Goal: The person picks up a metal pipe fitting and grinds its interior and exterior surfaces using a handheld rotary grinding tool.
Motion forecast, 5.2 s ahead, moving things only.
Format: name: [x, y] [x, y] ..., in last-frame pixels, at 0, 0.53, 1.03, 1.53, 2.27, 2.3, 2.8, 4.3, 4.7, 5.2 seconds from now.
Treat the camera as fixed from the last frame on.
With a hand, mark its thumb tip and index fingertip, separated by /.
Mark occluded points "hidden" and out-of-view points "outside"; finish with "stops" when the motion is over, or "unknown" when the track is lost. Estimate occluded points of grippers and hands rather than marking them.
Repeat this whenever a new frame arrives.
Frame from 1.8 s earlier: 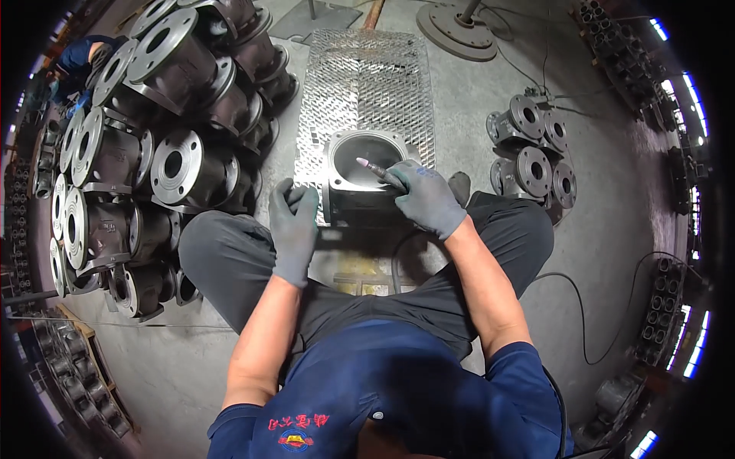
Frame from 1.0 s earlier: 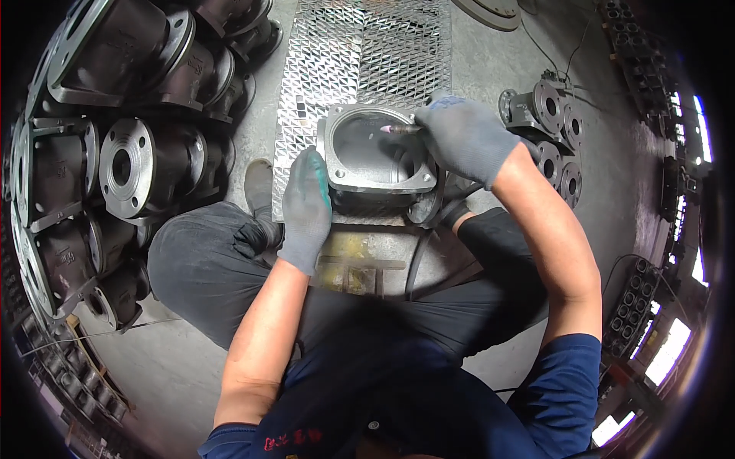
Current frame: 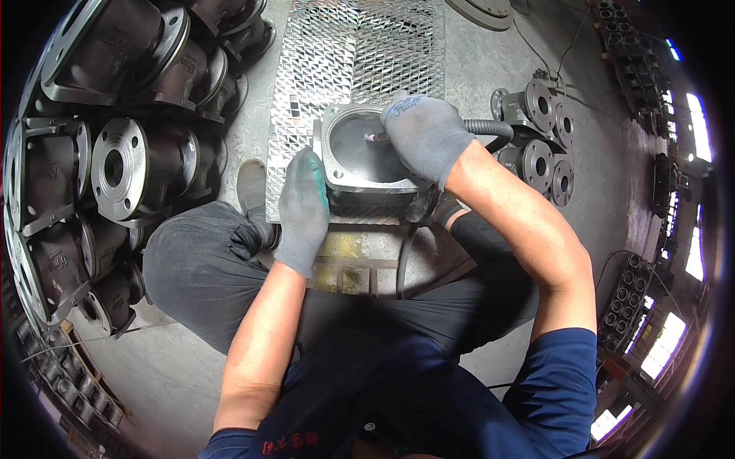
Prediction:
gray flanged metal pipe fitting: [372, 161] [370, 162] [373, 161] [376, 161] [377, 163] [377, 162] [379, 163] [342, 181] [345, 187] [325, 179]
handheld rotary grinder with pink tip: [408, 133] [406, 134] [408, 132] [411, 120] [409, 107] [408, 105] [397, 96] [406, 152] [423, 141] [410, 205]
left hand: [314, 161]/[307, 150] [311, 164]/[305, 150] [314, 162]/[308, 149] [313, 163]/[308, 150] [316, 171]/[309, 150] [316, 173]/[310, 150] [318, 175]/[314, 154] [335, 237]/[282, 158] [357, 266]/[300, 177] [325, 248]/[247, 171]
right hand: [400, 129]/[400, 124] [384, 134]/[394, 127] [404, 126]/[401, 121] [413, 117]/[416, 109] [415, 102]/[414, 91] [413, 101]/[414, 89] [400, 92]/[404, 77] [405, 140]/[392, 142] [413, 138]/[408, 133] [416, 231]/[412, 191]

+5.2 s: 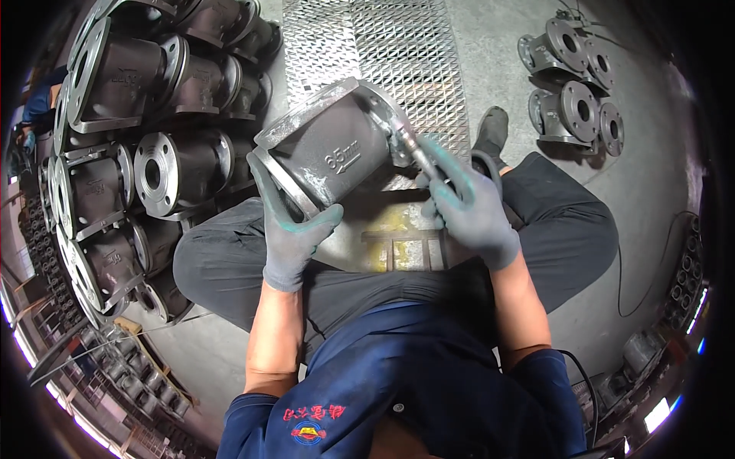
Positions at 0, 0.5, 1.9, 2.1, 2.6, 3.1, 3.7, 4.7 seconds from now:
gray flanged metal pipe fitting: [330, 147] [334, 154] [330, 149] [330, 147] [330, 140] [332, 136] [331, 133] [335, 123]
handheld rotary grinder with pink tip: [423, 158] [374, 209] [371, 234] [407, 181] [405, 155] [409, 156] [406, 135] [423, 140]
left hand: [340, 214]/[257, 154] [324, 233]/[255, 158] [322, 225]/[259, 166] [318, 221]/[253, 163] [322, 212]/[257, 160] [328, 206]/[263, 156] [330, 194]/[264, 149] [362, 192]/[268, 127]
right hand: [433, 185]/[423, 144] [400, 231]/[373, 196] [393, 256]/[371, 219] [421, 211]/[409, 170] [416, 177]/[407, 141] [418, 178]/[407, 143] [419, 153]/[407, 119] [430, 160]/[423, 125]

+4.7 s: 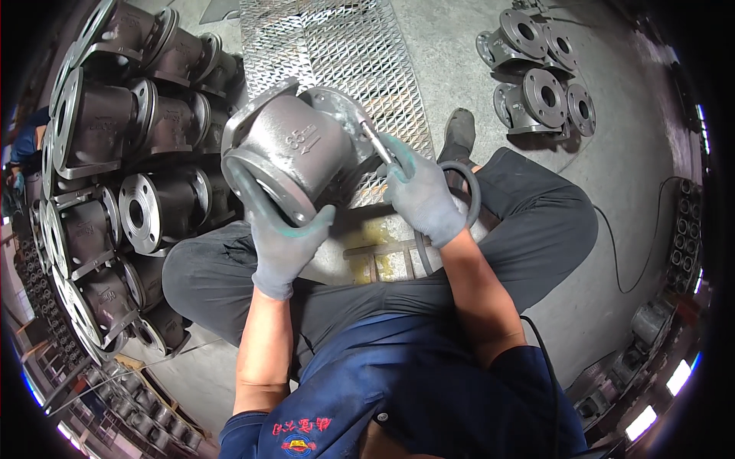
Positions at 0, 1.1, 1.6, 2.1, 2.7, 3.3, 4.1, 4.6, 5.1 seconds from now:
gray flanged metal pipe fitting: [294, 149] [290, 178] [286, 179] [288, 178] [288, 178] [291, 176] stops
handheld rotary grinder with pink tip: [384, 153] [367, 181] [359, 180] [359, 188] [360, 189] [362, 180] [373, 185] [378, 186] [384, 181]
left hand: [327, 211]/[234, 160] [294, 228]/[226, 183] [287, 234]/[226, 187] [282, 233]/[230, 182] [282, 233]/[234, 184] [289, 228]/[231, 182] [306, 227]/[234, 183] stops
right hand: [393, 171]/[383, 138] [362, 180]/[361, 168] [372, 203]/[356, 156] [377, 219]/[360, 175] [371, 224]/[360, 180] [380, 211]/[362, 172] [378, 205]/[371, 170] [385, 203]/[375, 170] [390, 199]/[380, 165]

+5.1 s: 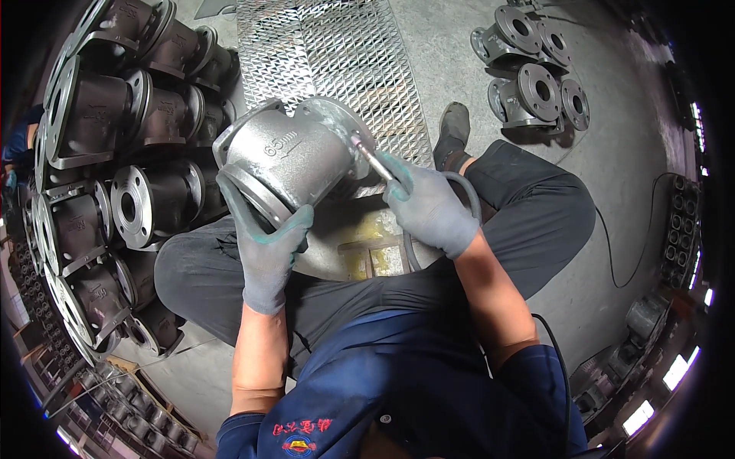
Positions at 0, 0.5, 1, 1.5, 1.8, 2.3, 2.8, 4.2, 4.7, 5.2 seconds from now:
gray flanged metal pipe fitting: [292, 160] [291, 158] [294, 153] [293, 153] [295, 154] [297, 154] [298, 156] [302, 168] stops
handheld rotary grinder with pink tip: [381, 170] [368, 172] [382, 175] [378, 177] [379, 170] [379, 172] [399, 167] [370, 172] [362, 168] [362, 168]
left hand: [306, 214]/[231, 172] [293, 209]/[225, 173] [308, 208]/[233, 167] [314, 204]/[229, 162] [316, 202]/[230, 160] [323, 200]/[234, 155] [331, 206]/[237, 155] [283, 190]/[227, 165] stops
right hand: [388, 188]/[377, 154] [380, 190]/[365, 157] [389, 195]/[379, 159] [385, 193]/[376, 161] [386, 188]/[376, 154] [385, 190]/[377, 156] [408, 180]/[395, 150] [384, 201]/[375, 159] [373, 201]/[367, 157] [372, 200]/[368, 157]

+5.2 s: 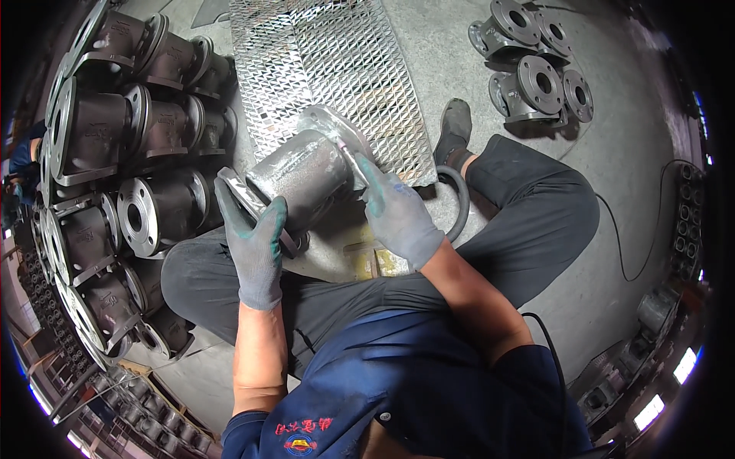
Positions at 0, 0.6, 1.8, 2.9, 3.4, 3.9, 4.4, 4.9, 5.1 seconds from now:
gray flanged metal pipe fitting: [299, 178] [296, 177] [299, 179] [299, 179] [302, 163] [299, 158] [300, 157] [298, 149] [290, 139]
handheld rotary grinder with pink tip: [359, 171] [359, 169] [355, 172] [361, 176] [365, 187] [362, 178] [360, 166] [372, 167] [401, 141]
left hand: [278, 201]/[223, 176] [280, 204]/[223, 175] [273, 211]/[233, 178] [273, 210]/[229, 180] [269, 167]/[255, 141] [252, 164]/[249, 126] [255, 161]/[251, 130] [240, 124]/[234, 118] [292, 167]/[219, 113]
right hand: [371, 203]/[365, 160] [375, 196]/[360, 157] [373, 211]/[363, 165] [381, 206]/[364, 164] [376, 209]/[369, 171] [369, 198]/[359, 159] [366, 185]/[361, 151] [380, 186]/[375, 152] [405, 168]/[401, 132]

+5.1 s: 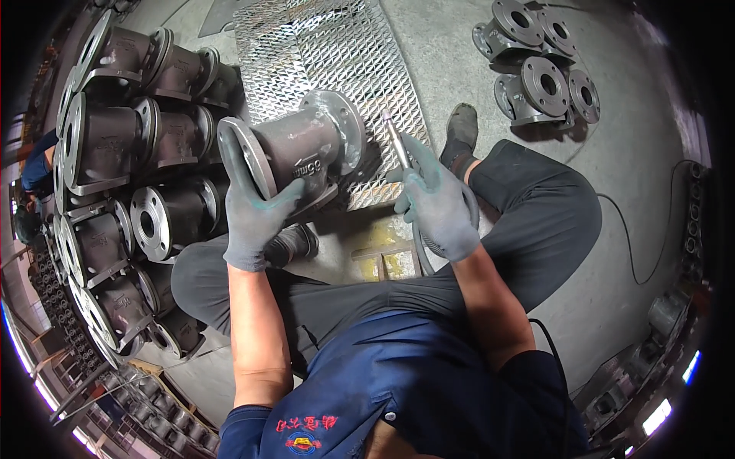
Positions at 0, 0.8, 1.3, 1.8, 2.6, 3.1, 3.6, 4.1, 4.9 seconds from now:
gray flanged metal pipe fitting: [293, 151] [295, 186] [292, 192] stops
handheld rotary grinder with pink tip: [401, 150] [364, 173] [361, 173] [365, 169] [365, 178] [368, 181] [355, 175] [373, 184] [375, 185]
left hand: [295, 178]/[224, 128] [287, 196]/[228, 186] [289, 202]/[229, 191] [296, 200]/[228, 192] [296, 202]/[228, 191] [288, 201]/[227, 190] [273, 203]/[218, 195] [275, 201]/[222, 195] [267, 199]/[220, 192]
right hand: [404, 177]/[401, 141] [370, 194]/[352, 160] [364, 191]/[352, 157] [369, 182]/[351, 153] [369, 192]/[353, 162] [376, 194]/[359, 165] [363, 196]/[349, 162] [385, 202]/[367, 166] [388, 199]/[369, 173]

